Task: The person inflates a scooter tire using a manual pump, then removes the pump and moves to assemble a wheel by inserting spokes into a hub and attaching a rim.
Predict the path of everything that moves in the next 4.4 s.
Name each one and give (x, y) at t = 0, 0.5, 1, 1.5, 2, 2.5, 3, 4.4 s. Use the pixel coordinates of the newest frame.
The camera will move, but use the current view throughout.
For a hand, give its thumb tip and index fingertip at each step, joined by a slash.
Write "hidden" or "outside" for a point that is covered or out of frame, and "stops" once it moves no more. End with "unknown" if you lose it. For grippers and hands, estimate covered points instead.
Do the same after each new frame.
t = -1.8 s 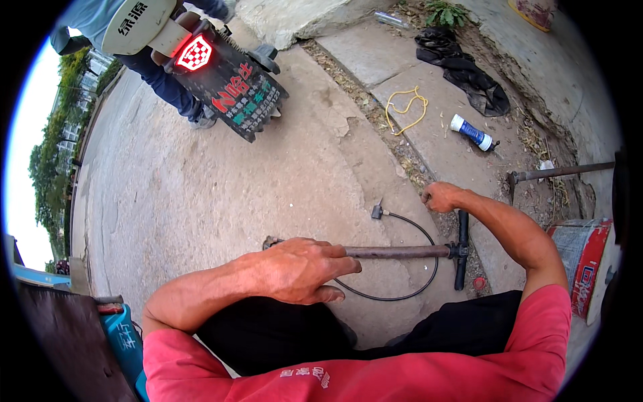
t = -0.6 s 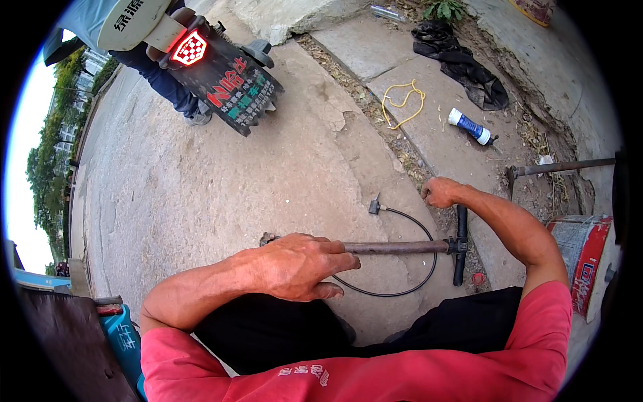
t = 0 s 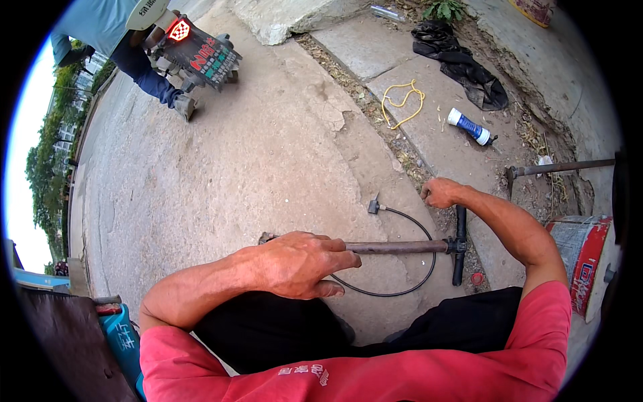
manual floor pump with black T-handle and hose: (376, 247) (376, 247) (376, 247) (376, 247) (372, 247) (376, 244) (347, 200) outside
left hand: (340, 294)/(356, 262) (340, 292)/(358, 261) (337, 289)/(357, 259) (333, 282)/(352, 247) (329, 278)/(349, 245) (336, 254)/(356, 220) (206, 187)/(218, 200) (476, 387)/outside
right hand: (430, 203)/(426, 199) (430, 201)/(428, 199) (426, 203)/(424, 201) (413, 220)/(415, 216) (405, 260)/(403, 242) (401, 264)/(401, 253) (396, 269)/(400, 245) outside

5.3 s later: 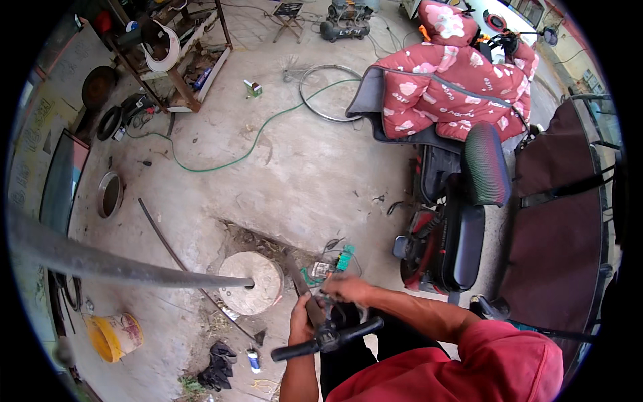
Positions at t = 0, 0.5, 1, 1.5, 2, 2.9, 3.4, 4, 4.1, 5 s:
manual floor pump with black T-handle and hose: (309, 301) (260, 235) (252, 217) (239, 185) (242, 178) stops
left hand: (309, 295)/(318, 299) (253, 226)/(267, 227) (244, 197)/(251, 197) (234, 173)/(237, 171) (217, 165)/(227, 171) (204, 65)/(213, 72) (238, 98)/(241, 110) (238, 86)/(238, 96) (240, 79)/(240, 88) (265, 18)/(263, 23)
right hand: (326, 289)/(329, 294) (318, 243)/(314, 238) (335, 170)/(327, 169) (328, 131)/(321, 134) (299, 115)/(295, 118) (291, 80)/(292, 85) (316, 67)/(316, 72) (313, 48)/(311, 51) (314, 39)/(313, 43) (343, 5)/(342, 9)

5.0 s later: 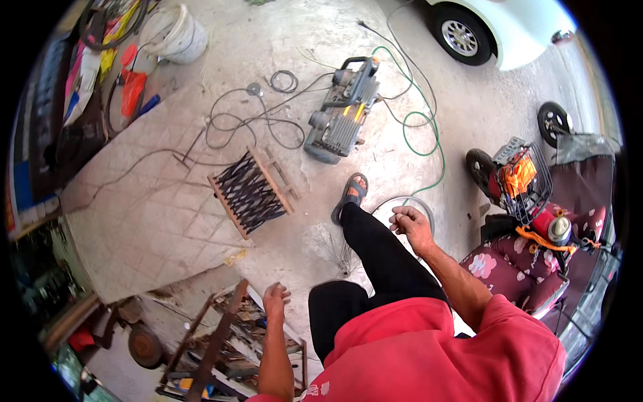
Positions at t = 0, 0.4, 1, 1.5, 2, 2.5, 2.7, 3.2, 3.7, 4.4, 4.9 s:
left hand: (278, 287)/(279, 284) (256, 219)/(255, 216) (378, 158)/(377, 157) (331, 253)/(333, 249) (362, 275)/(367, 274) (354, 273)/(355, 271) (354, 267)/(356, 265) (320, 241)/(326, 238) (320, 240)/(327, 239) (294, 233)/(302, 232) (326, 243)/(331, 241)
right hand: (401, 217)/(395, 213) (428, 212)/(422, 206) (411, 257)/(410, 249) (356, 278)/(356, 271) (350, 286)/(351, 282) (343, 281)/(348, 279) (340, 273)/(343, 272) (323, 249)/(328, 249) (307, 254)/(312, 257) (317, 285)/(323, 283) (321, 278)/(326, 280)

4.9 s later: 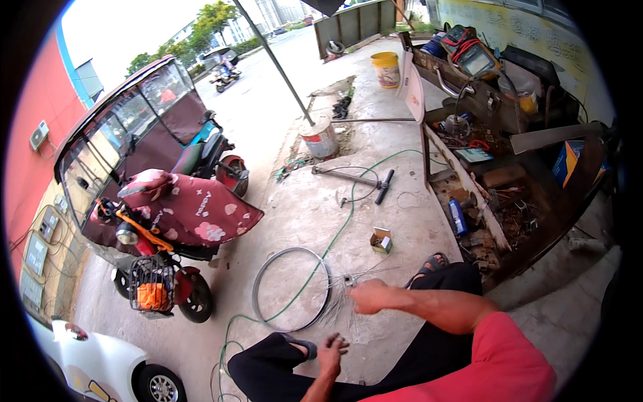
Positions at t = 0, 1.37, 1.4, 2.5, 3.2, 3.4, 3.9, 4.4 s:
left hand: (341, 338)/(339, 333) (347, 310)/(342, 303) (349, 312)/(344, 305) (354, 313)/(349, 307) (325, 317)/(324, 314) (333, 317)/(332, 318) (344, 296)/(340, 298) (350, 296)/(337, 292)
right hand: (356, 308)/(356, 299) (355, 329)/(347, 310) (354, 329)/(346, 310) (355, 327)/(346, 303) (362, 269)/(363, 238) (370, 254)/(373, 232) (378, 256)/(382, 239) (378, 266)/(380, 249)

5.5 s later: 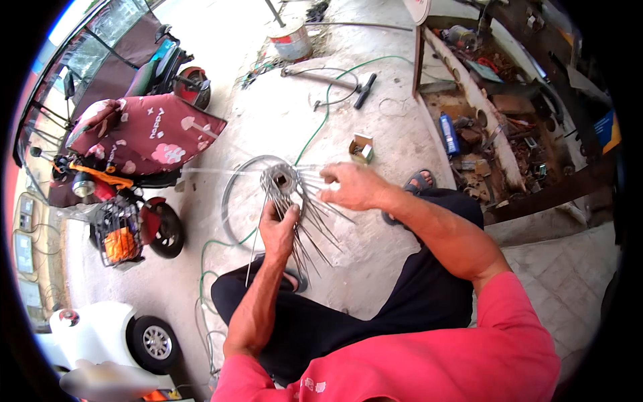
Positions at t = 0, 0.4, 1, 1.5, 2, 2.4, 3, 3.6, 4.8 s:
right hand: (320, 196)/(323, 175) (314, 194)/(316, 186) (313, 198)/(314, 186) (315, 206)/(317, 192) (325, 204)/(324, 198) (322, 209)/(322, 204) (325, 190)/(328, 187) (324, 180)/(332, 180) (313, 150)/(306, 157)

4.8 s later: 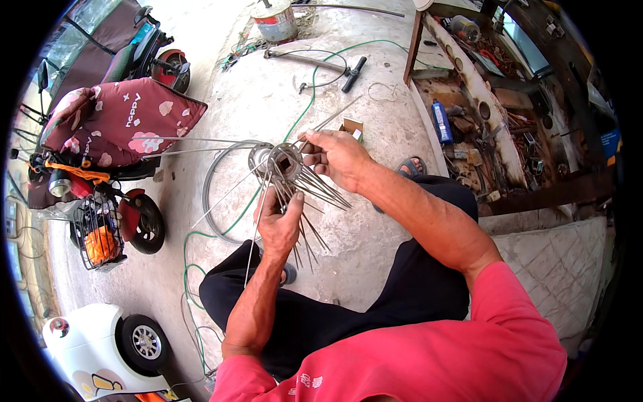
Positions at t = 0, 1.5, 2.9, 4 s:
metal wheel hub with loose spokes: (276, 163) (299, 189) (341, 205) (343, 193)
left hand: (298, 195)/(294, 186) (316, 234)/(315, 223) (314, 191)/(313, 185) (289, 260)/(284, 240)
right hand: (310, 133)/(302, 141) (302, 157)/(307, 172) (333, 153)/(342, 179) (347, 128)/(352, 159)

